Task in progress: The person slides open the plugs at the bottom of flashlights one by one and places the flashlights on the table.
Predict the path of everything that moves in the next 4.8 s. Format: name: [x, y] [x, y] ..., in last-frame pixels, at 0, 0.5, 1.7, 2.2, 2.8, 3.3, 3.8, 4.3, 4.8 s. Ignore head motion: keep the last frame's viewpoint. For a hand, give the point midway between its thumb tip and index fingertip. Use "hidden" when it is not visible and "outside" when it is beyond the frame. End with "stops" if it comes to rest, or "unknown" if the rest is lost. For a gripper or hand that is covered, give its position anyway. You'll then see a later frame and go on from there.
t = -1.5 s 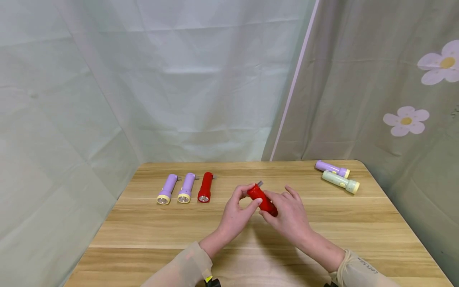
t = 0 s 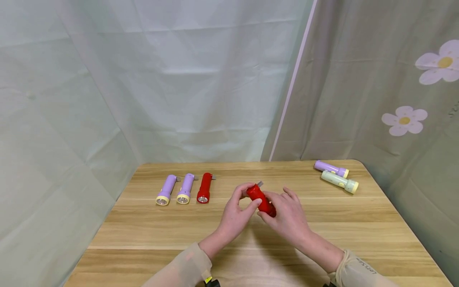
red flashlight: [262, 200] [262, 200] [263, 199] [262, 198] [261, 198] [258, 198] [245, 197] [234, 191] [230, 186]
left hand: [250, 193] [250, 193] [250, 190] [249, 193] [253, 197] [250, 196] [237, 194] [226, 188] [222, 183]
right hand: [253, 205] [253, 205] [253, 203] [253, 203] [253, 202] [253, 199] [260, 204] [273, 206] [278, 206]

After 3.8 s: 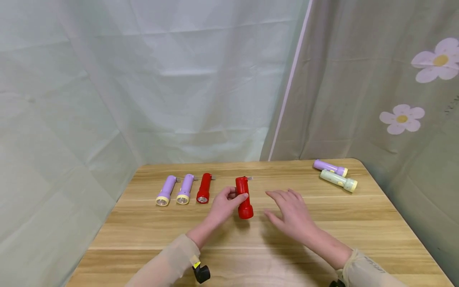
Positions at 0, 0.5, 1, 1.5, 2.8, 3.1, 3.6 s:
red flashlight: [244, 197] [233, 190] [229, 185] [231, 185] [229, 187] [229, 188] hidden
left hand: [236, 194] [226, 188] [222, 183] [222, 185] [220, 184] [224, 175] [240, 178]
right hand: [259, 203] [272, 205] [277, 205] [277, 206] [280, 207] [282, 205] [294, 195]

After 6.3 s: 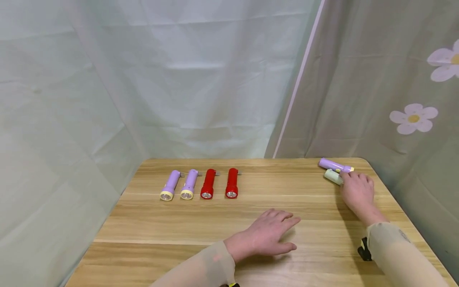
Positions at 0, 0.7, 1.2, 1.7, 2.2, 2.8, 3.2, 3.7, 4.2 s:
pale green flashlight: [338, 179] [333, 187] [332, 186] [332, 187] [331, 187] [316, 184] [302, 187] [291, 190] [283, 192]
right hand: [336, 180] [329, 189] [329, 189] [327, 189] [326, 191] [309, 186] [294, 190] [282, 194] [274, 196]

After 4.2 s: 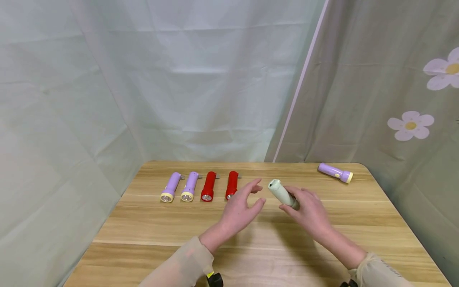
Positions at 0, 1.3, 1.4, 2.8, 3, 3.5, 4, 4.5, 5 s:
pale green flashlight: [283, 195] [270, 190] stops
right hand: [274, 198] [263, 194] stops

